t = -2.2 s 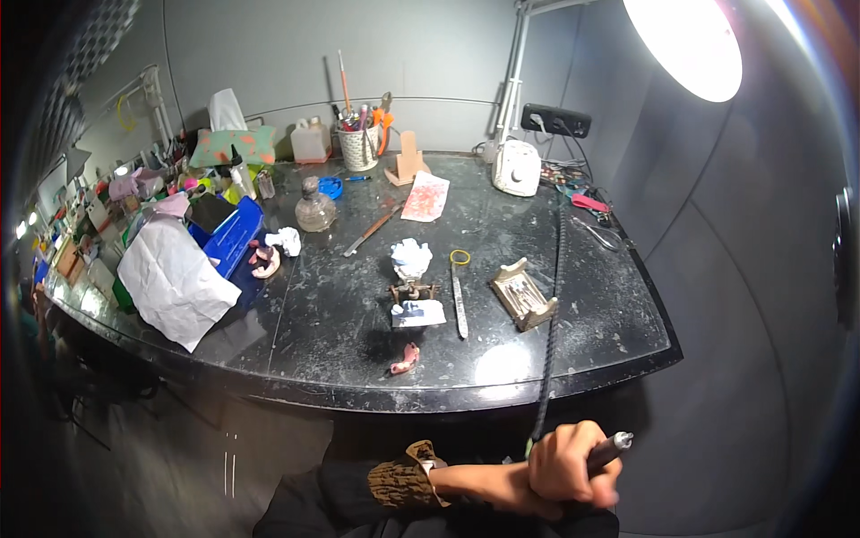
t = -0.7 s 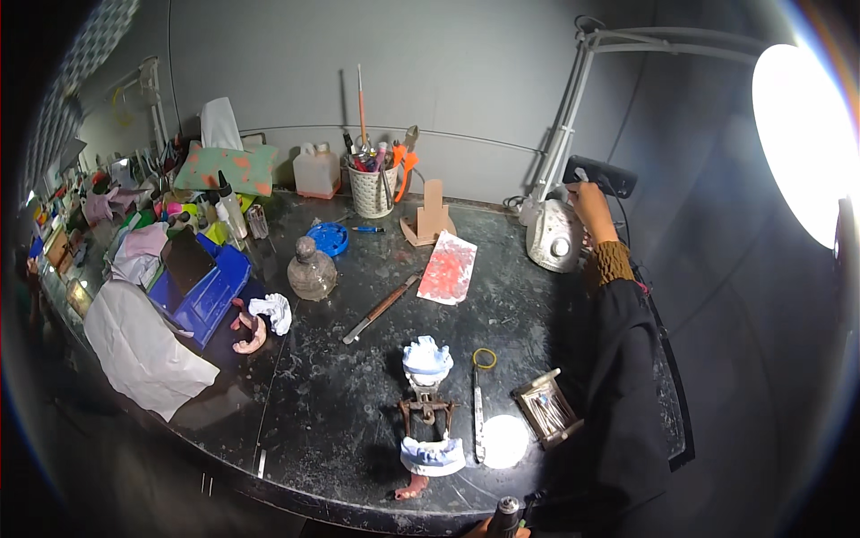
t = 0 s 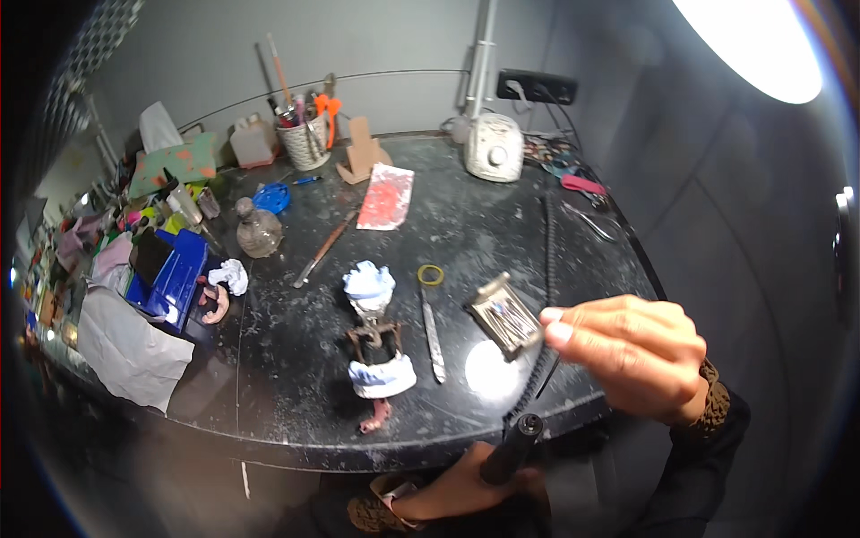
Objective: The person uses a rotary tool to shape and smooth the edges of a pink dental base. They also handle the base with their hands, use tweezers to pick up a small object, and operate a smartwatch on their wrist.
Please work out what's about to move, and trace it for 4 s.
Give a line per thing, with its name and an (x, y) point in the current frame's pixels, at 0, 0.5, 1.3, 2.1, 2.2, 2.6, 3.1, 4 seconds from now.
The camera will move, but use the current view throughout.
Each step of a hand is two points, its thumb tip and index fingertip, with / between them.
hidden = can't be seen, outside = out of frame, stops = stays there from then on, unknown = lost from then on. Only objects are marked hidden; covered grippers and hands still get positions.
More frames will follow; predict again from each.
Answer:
black rotary handpiece: (511, 451) (522, 475) (561, 489) outside outside (609, 519) (573, 523) (522, 532)
cutting disc on metal shank: (550, 371) (605, 512) (608, 446) outside outside outside outside outside
left hand: (541, 466)/(515, 481) (548, 491)/(512, 499) (561, 493)/(562, 477) (616, 357)/(618, 346) (625, 349)/(631, 340) (628, 358)/(637, 354) (541, 375)/(539, 371) (542, 362)/(534, 354)
right hand: (576, 348)/(556, 320) (619, 481)/(625, 489) outside/(526, 503) outside outside/(621, 531) (539, 521)/(606, 513) (510, 504)/(507, 483) (455, 525)/(435, 485)

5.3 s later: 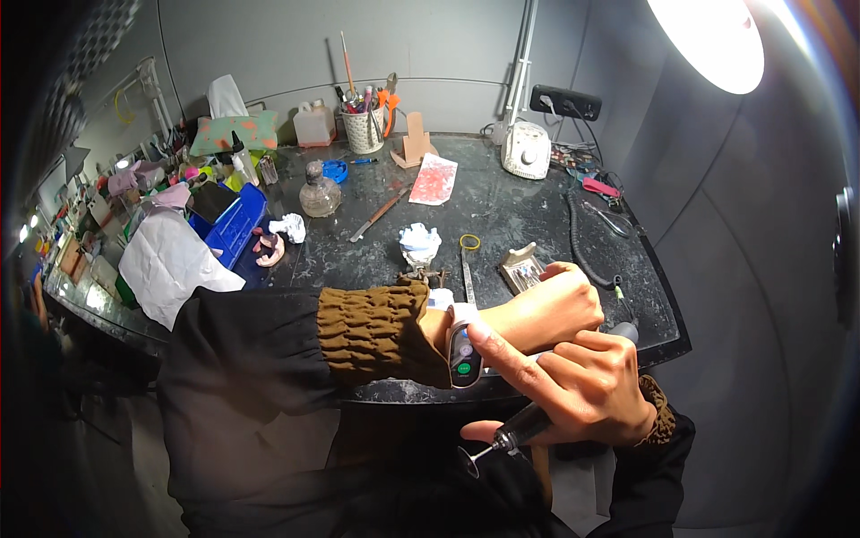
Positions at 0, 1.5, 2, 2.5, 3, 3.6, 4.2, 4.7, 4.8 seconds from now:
black rotary handpiece: (540, 414) (564, 428) (626, 357) (639, 359) (627, 349) (629, 347) (594, 307) (550, 251) (545, 227)
cutting disc on metal shank: (469, 461) (505, 487) (597, 373) (613, 371) (600, 366) (610, 356) (560, 313) (521, 248) (521, 225)
beige handpiece cradle tray with burs: (521, 269) (521, 269) (521, 269) (521, 269) (521, 269) (521, 269) (521, 269) (530, 242) (524, 231)
left hand: (584, 306)/(562, 294) (561, 316)/(556, 307) (395, 477)/(388, 468) (373, 496)/(383, 499) (358, 511)/(361, 517) (377, 459)/(373, 461) (312, 400)/(312, 395) (407, 230)/(403, 209) (407, 223)/(403, 206)
right hand: (486, 423)/(485, 331) (501, 434)/(511, 343) (601, 330)/(611, 309) (622, 330)/(629, 324) (612, 322)/(615, 321) (622, 317)/(626, 325) (564, 307)/(577, 276) (531, 268)/(542, 240) (523, 245)/(539, 215)

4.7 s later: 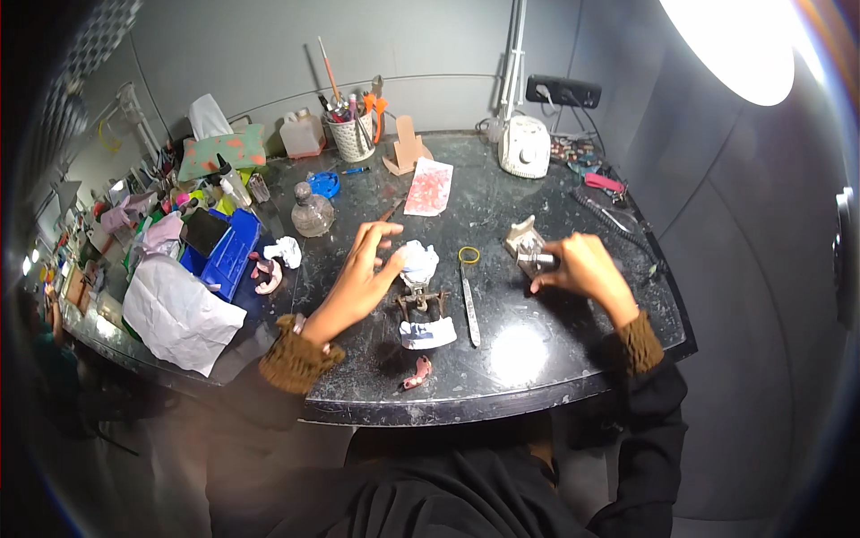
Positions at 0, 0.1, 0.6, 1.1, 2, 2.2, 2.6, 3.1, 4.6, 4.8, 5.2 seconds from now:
black rotary handpiece: (554, 261) (548, 237) (568, 227) (574, 221) (564, 230) (564, 230) (564, 238) (555, 304) (551, 314) stops
cutting disc on metal shank: (524, 258) (523, 235) (546, 211) (551, 206) (541, 214) (543, 211) (542, 227) (531, 349) (521, 360) stops
small pink partial denture: (418, 374) (418, 374) (418, 374) (419, 376) (437, 372) (432, 329) (451, 330) (489, 324) (492, 330) stops
dental articulator with plaster casts: (422, 299) (422, 299) (422, 299) (422, 299) (421, 301) (423, 265) (422, 253) stops
left hand: (404, 251)/(399, 228) (404, 241)/(400, 222) (368, 236)/(378, 240) (412, 409)/(407, 378) (407, 371)/(436, 358) (418, 330)/(432, 320) (445, 329)/(451, 316) (485, 336)/(499, 318) (488, 343)/(500, 328) stops
right hand: (534, 279)/(545, 249) (526, 258)/(541, 224) (544, 234)/(569, 210) (548, 225)/(570, 206) (541, 235)/(561, 224) (542, 235)/(563, 226) (539, 244)/(562, 234) (526, 311)/(544, 298) (540, 318)/(544, 301) stops

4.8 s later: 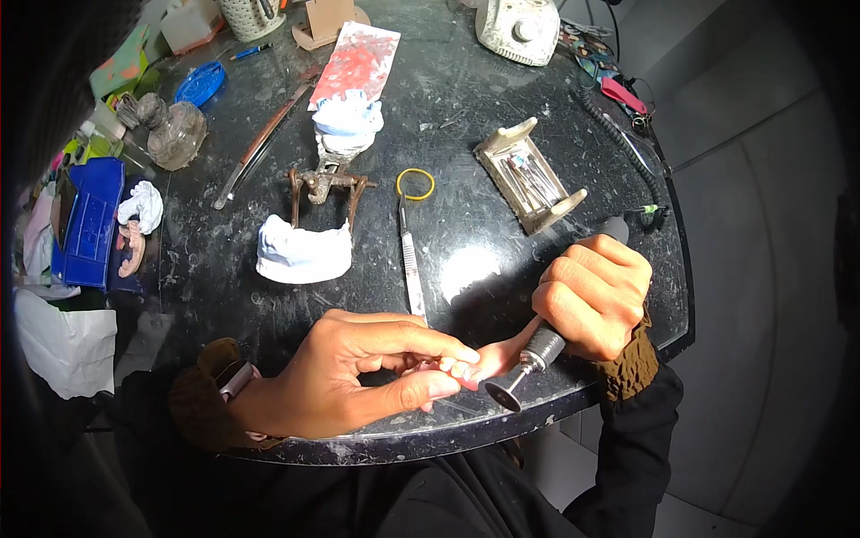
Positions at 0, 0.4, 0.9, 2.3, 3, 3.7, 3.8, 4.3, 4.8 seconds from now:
black rotary handpiece: (562, 320) (555, 319) (553, 317) (526, 344) (520, 343) (518, 341) (517, 342) (532, 309) (546, 340)
cutting disc on metal shank: (504, 395) (498, 391) (494, 387) (478, 403) (469, 401) (465, 397) (464, 397) (480, 344) (516, 395)
small pink partial denture: (456, 371) (456, 370) (456, 369) (437, 387) (437, 388) (437, 386) (436, 388) (432, 353) (430, 337)
left hand: (443, 384)/(469, 352) (445, 380)/(468, 351) (445, 382)/(468, 350) (434, 382)/(412, 384) (425, 380)/(400, 389) (427, 378)/(412, 383) (428, 378)/(414, 383) (431, 363)/(405, 359) (432, 359)/(415, 334)
right hand: (540, 317)/(554, 296) (535, 312)/(551, 293) (533, 313)/(547, 291) (456, 372)/(525, 320) (457, 366)/(518, 319) (457, 361)/(517, 318) (455, 363)/(519, 320) (454, 361)/(533, 305) (467, 347)/(493, 296)

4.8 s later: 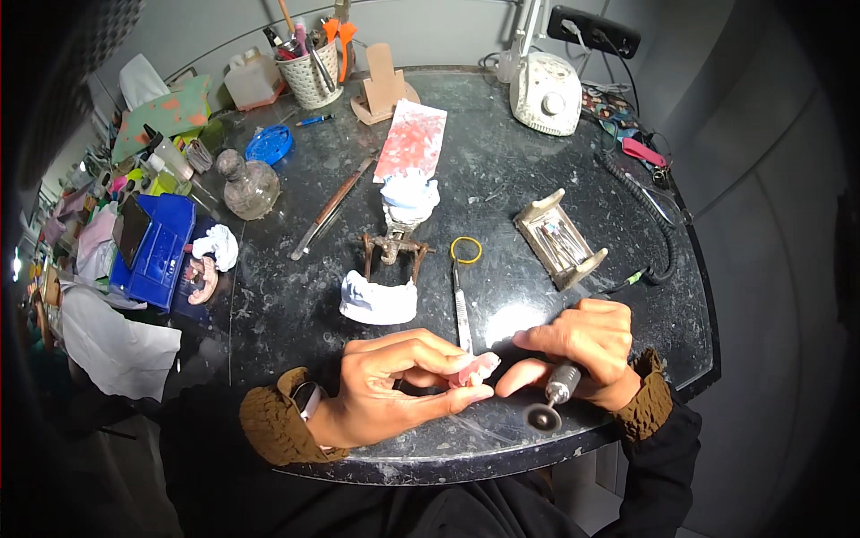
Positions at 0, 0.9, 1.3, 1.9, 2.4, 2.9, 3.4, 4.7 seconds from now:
black rotary handpiece: (568, 373) (561, 385) (557, 389) (566, 385) (558, 384) (569, 385) (570, 385) (659, 347)
cutting disc on metal shank: (543, 418) (537, 446) (530, 451) (540, 449) (531, 443) (546, 444) (550, 452) (670, 372)
small pink partial denture: (474, 370) (477, 369) (475, 371) (483, 372) (482, 384) (490, 385) (492, 384) (489, 392)
left hand: (475, 388)/(463, 367) (472, 380)/(477, 350) (467, 387)/(471, 338) (472, 401)/(468, 357) (474, 423)/(465, 375) (464, 401)/(469, 388) (467, 402)/(459, 385) (487, 425)/(482, 377)
right hand: (504, 380)/(526, 338) (503, 371)/(517, 347) (506, 372)/(498, 340) (508, 359)/(509, 339) (503, 367)/(502, 343) (510, 371)/(511, 343) (509, 368)/(521, 350) (600, 381)/(620, 299)

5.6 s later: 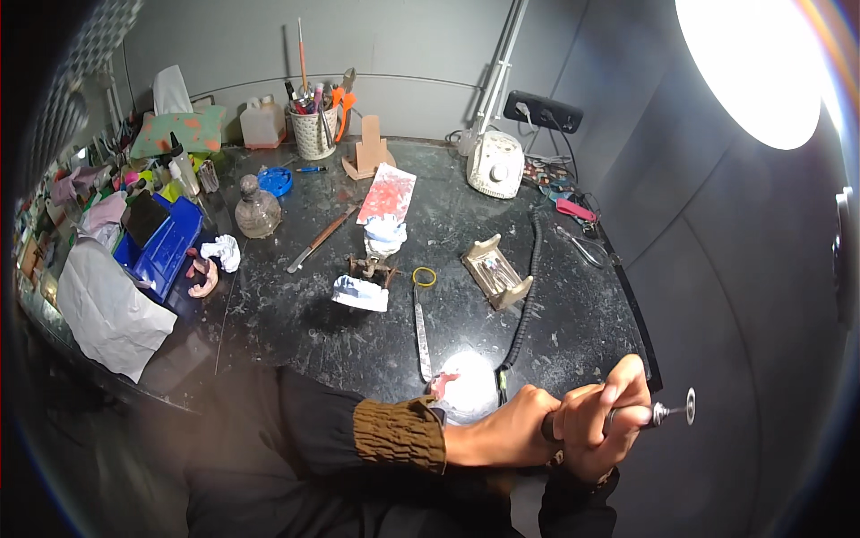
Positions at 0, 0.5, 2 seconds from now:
black rotary handpiece: (605, 421) (539, 354) (565, 451)
cutting disc on metal shank: (689, 406) (598, 189) hidden
left hand: (563, 438)/(559, 429) (561, 409)/(526, 421) (534, 476)/(510, 473)
right hand: (638, 414)/(608, 395) (600, 200)/(564, 191) (501, 273)/(504, 263)

